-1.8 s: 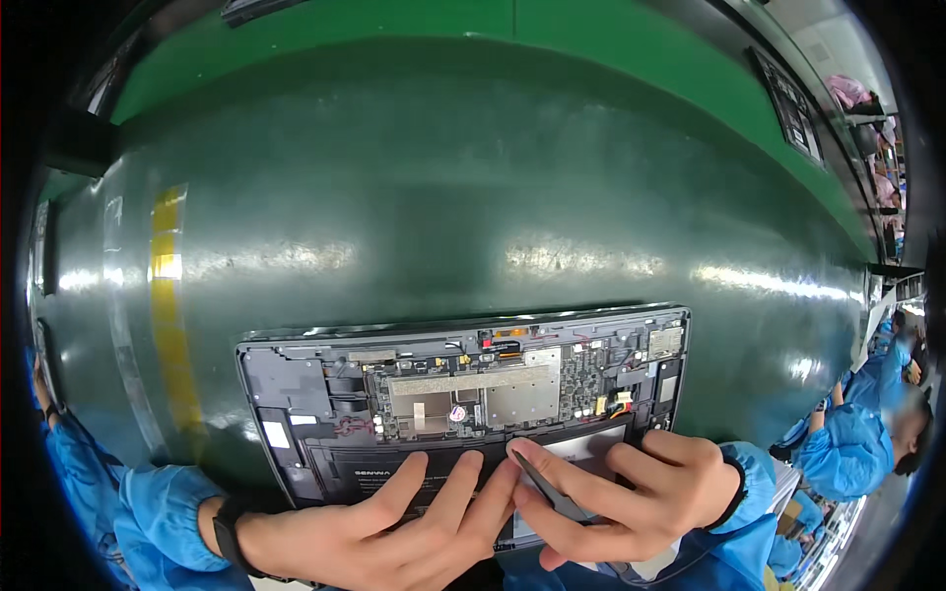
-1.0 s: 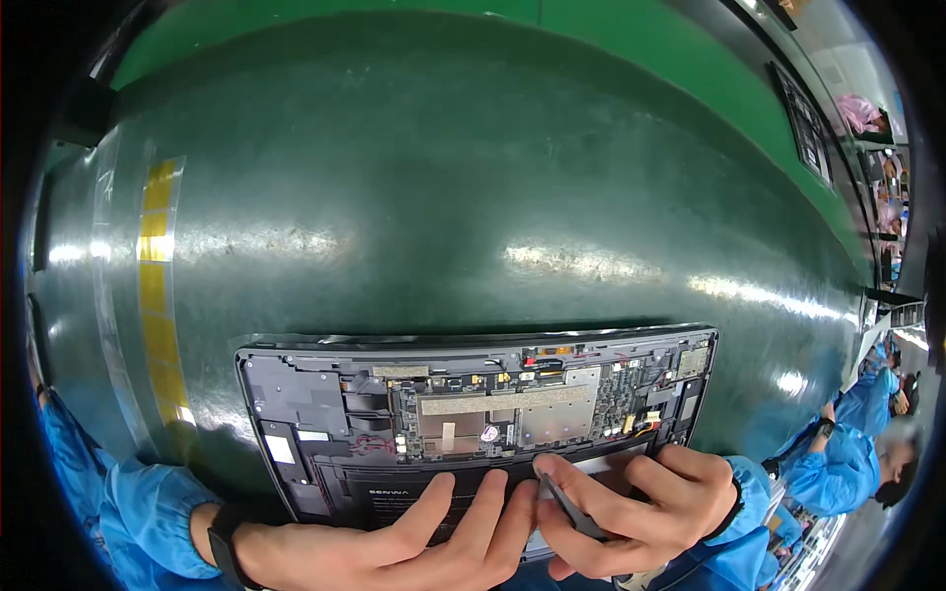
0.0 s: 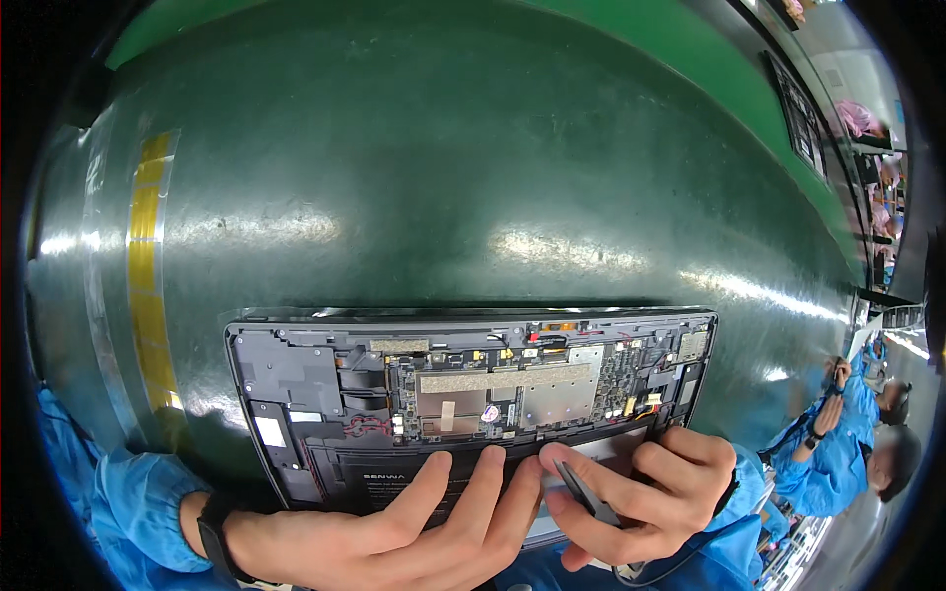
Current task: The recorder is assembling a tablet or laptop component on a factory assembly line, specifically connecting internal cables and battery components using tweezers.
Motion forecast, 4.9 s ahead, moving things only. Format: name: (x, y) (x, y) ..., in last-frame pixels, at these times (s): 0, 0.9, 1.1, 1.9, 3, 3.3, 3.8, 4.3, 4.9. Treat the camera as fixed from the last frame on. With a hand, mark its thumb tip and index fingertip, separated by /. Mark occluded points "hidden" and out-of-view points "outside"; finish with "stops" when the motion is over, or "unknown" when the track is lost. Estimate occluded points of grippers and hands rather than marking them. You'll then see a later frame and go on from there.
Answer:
black tweezers: (591, 499) (660, 487) (633, 483) (644, 454) (634, 442) (628, 439) (635, 446) (597, 514) (602, 517)
left hand: (486, 546)/(507, 487) (495, 539)/(509, 479) (471, 539)/(485, 478) (486, 538)/(503, 479) (478, 541)/(504, 482) (475, 538)/(499, 481) (486, 531)/(507, 481) (479, 532)/(495, 476) (488, 540)/(492, 479)
right hand: (543, 557)/(552, 493) (608, 512)/(638, 461) (586, 508)/(608, 459) (638, 468)/(670, 436) (634, 435)/(633, 441) (624, 430)/(630, 442) (643, 439)/(655, 434) (563, 458)/(551, 440) (570, 462)/(561, 436)

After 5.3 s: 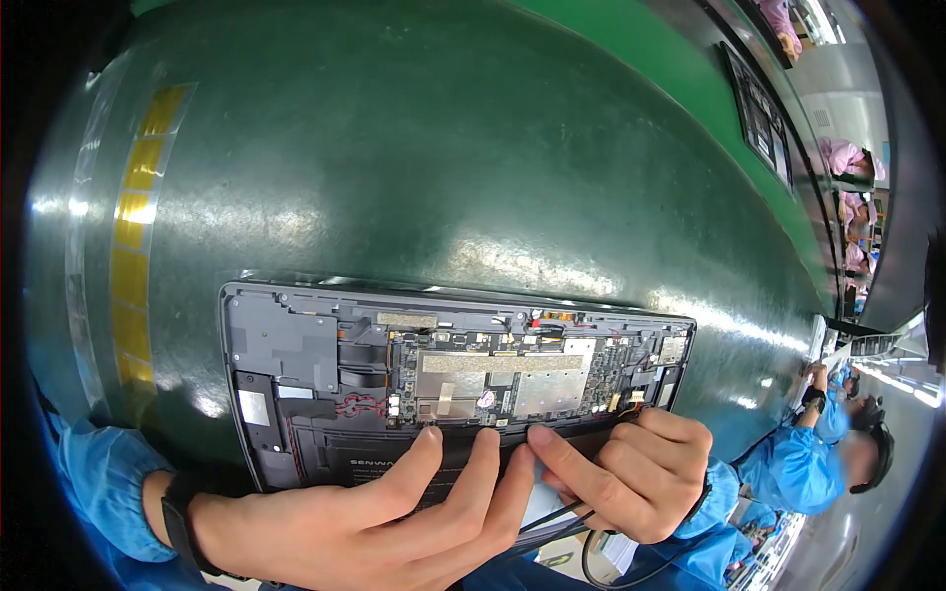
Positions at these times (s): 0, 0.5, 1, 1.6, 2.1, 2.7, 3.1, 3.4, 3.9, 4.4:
black tweezers: (587, 511) (583, 512) (584, 509) (576, 508) (660, 491) (621, 435) (608, 429) stops
left hand: (477, 539)/(480, 469) (473, 540)/(480, 470) (470, 540)/(478, 467) (470, 544)/(480, 470) (469, 529)/(487, 471) (463, 526)/(490, 472) unknown
right hand: (564, 455)/(546, 426) (539, 465)/(541, 431) (567, 458)/(544, 426) (581, 464)/(537, 429) (656, 523)/(630, 434) (608, 443)/(611, 420) (604, 436)/(608, 417) (616, 423)/(602, 427) stops

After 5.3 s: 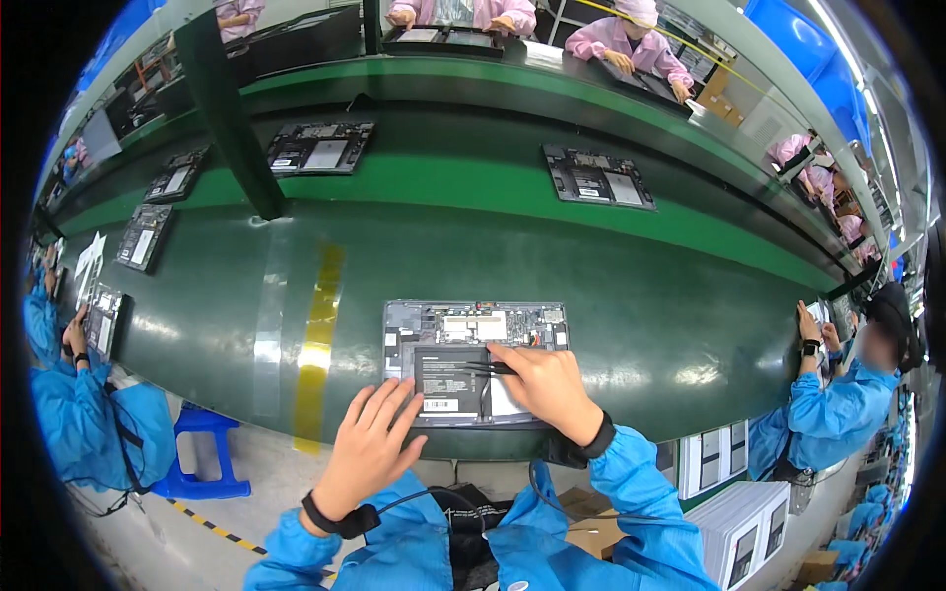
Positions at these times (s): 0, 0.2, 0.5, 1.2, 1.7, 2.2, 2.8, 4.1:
black tweezers: (500, 368) (504, 370) (495, 372) (606, 324) (575, 338) stops
left hand: (419, 441)/(418, 397) (417, 441)/(416, 402) (412, 441)/(413, 404) (444, 361)/(453, 324) (482, 338)/(492, 305) (481, 340)/(482, 312) (480, 384)/(484, 356) (486, 385)/(489, 344)
right hand: (509, 373)/(494, 344) (508, 372)/(497, 344) (500, 381)/(494, 347) (585, 316)/(585, 306) (561, 338)/(567, 321) (564, 339)/(571, 319) stops

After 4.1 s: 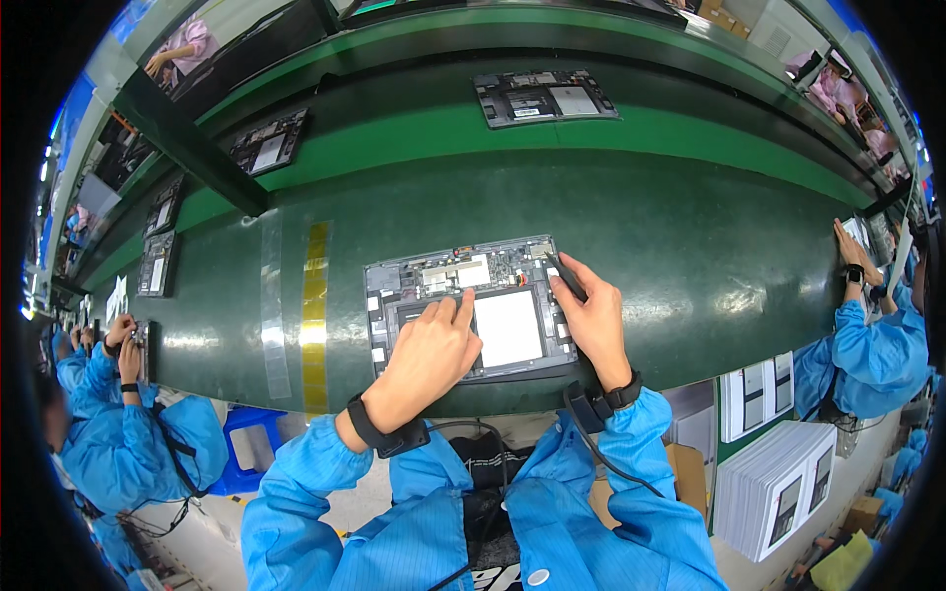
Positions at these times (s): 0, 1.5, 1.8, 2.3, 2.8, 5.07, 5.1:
black tweezers: (569, 278) (568, 279) (565, 276) (566, 280) (593, 283) (362, 352) (357, 347)
left hand: (468, 336)/(466, 292) (468, 340)/(467, 293) (466, 339)/(465, 291) (459, 336)/(467, 291) (454, 336)/(469, 291) (347, 392)/(332, 376) (344, 388)/(330, 373)
right hand: (555, 279)/(564, 254) (554, 279)/(563, 256) (554, 278)/(563, 254) (553, 282)/(562, 259) (575, 279)/(574, 267) (352, 365)/(351, 350) (348, 359)/(348, 345)

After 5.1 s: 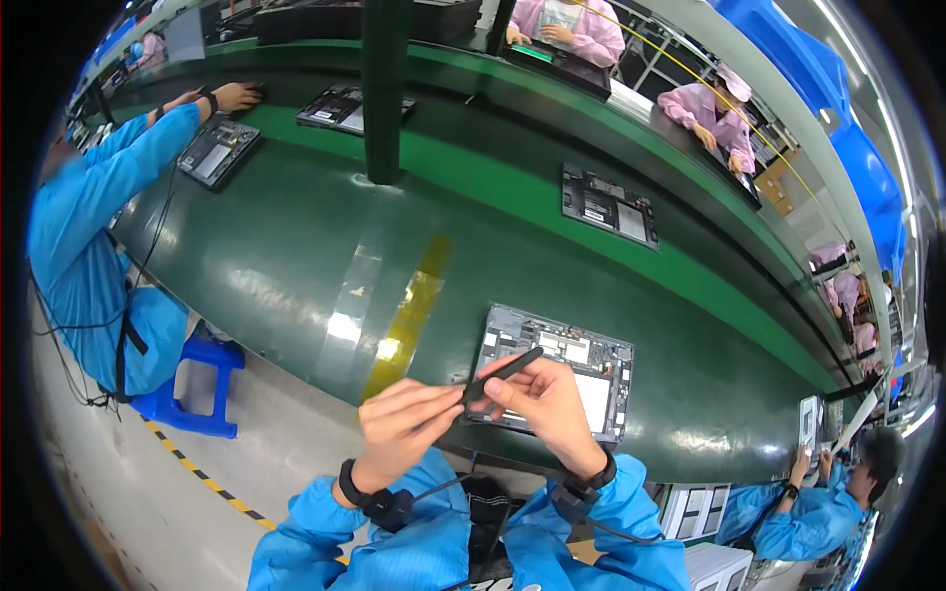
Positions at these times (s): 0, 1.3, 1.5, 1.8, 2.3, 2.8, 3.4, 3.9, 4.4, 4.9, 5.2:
black tweezers: (497, 377) (466, 272) (467, 271) (467, 271) (466, 272) (537, 274) (652, 401) (605, 407) (599, 410) (640, 362) (460, 273)
small piece of yellow tape: hidden (430, 296) (430, 296) (430, 296) (430, 293) (485, 279) (627, 378) (568, 389) (562, 392) hidden hidden
right hand: (489, 385)/(479, 370) (463, 275)/(463, 271) (465, 271)/(465, 267) (469, 269)/(467, 264) (465, 272)/(465, 268) (538, 268)/(534, 264) (661, 400)/(651, 397) (606, 405)/(607, 401) (602, 406)/(600, 403) (644, 360)/(640, 351) (459, 271)/(458, 267)

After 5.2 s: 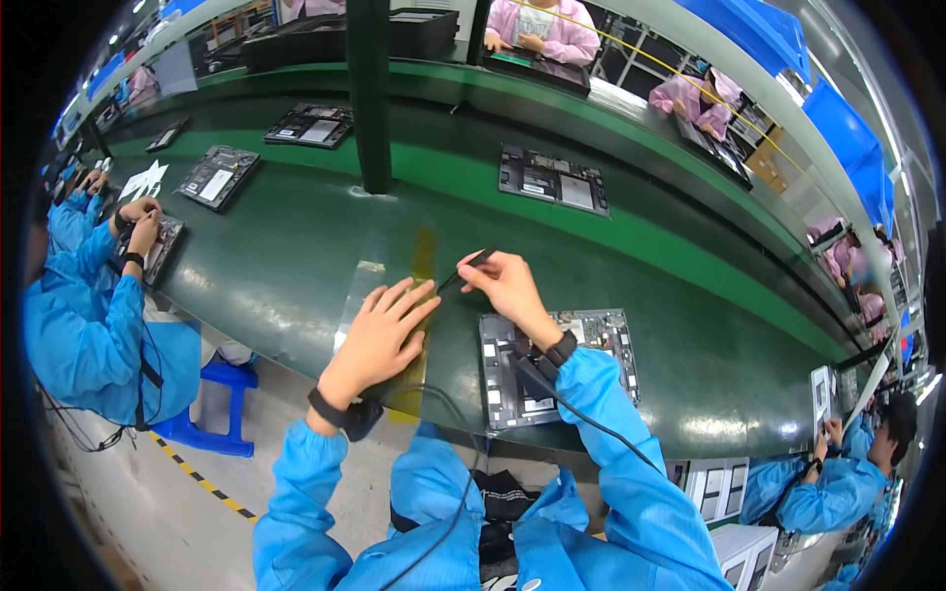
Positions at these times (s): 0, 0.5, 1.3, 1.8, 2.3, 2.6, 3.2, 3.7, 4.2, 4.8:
black tweezers: (464, 270) (466, 273) (470, 268) (646, 359) (641, 354) (613, 340) (605, 342) (605, 341) (607, 339) (607, 356)
open tablet chassis with batteries: (557, 368) (557, 368) (557, 368) (551, 370) (533, 360) stops
small piece of yellow tape: (423, 293) (423, 293) (433, 285) (618, 359) (610, 358) (584, 356) stops
left hand: (420, 336)/(436, 299) (424, 340)/(442, 301) (423, 336)/(441, 298) (456, 384)/(468, 360) (573, 378)/(581, 336) (565, 402)/(588, 366) (564, 405)/(587, 369) (565, 405)/(587, 369) (567, 410)/(580, 373) (562, 390)/(580, 367)
right hand: (463, 269)/(461, 265) (463, 274)/(462, 272) (467, 267)/(465, 265) (654, 360)/(645, 354) (651, 347)/(641, 346) (615, 335)/(609, 335) (607, 337)/(602, 338) (605, 337)/(600, 337) (606, 337)/(600, 335) (604, 358)/(600, 351)

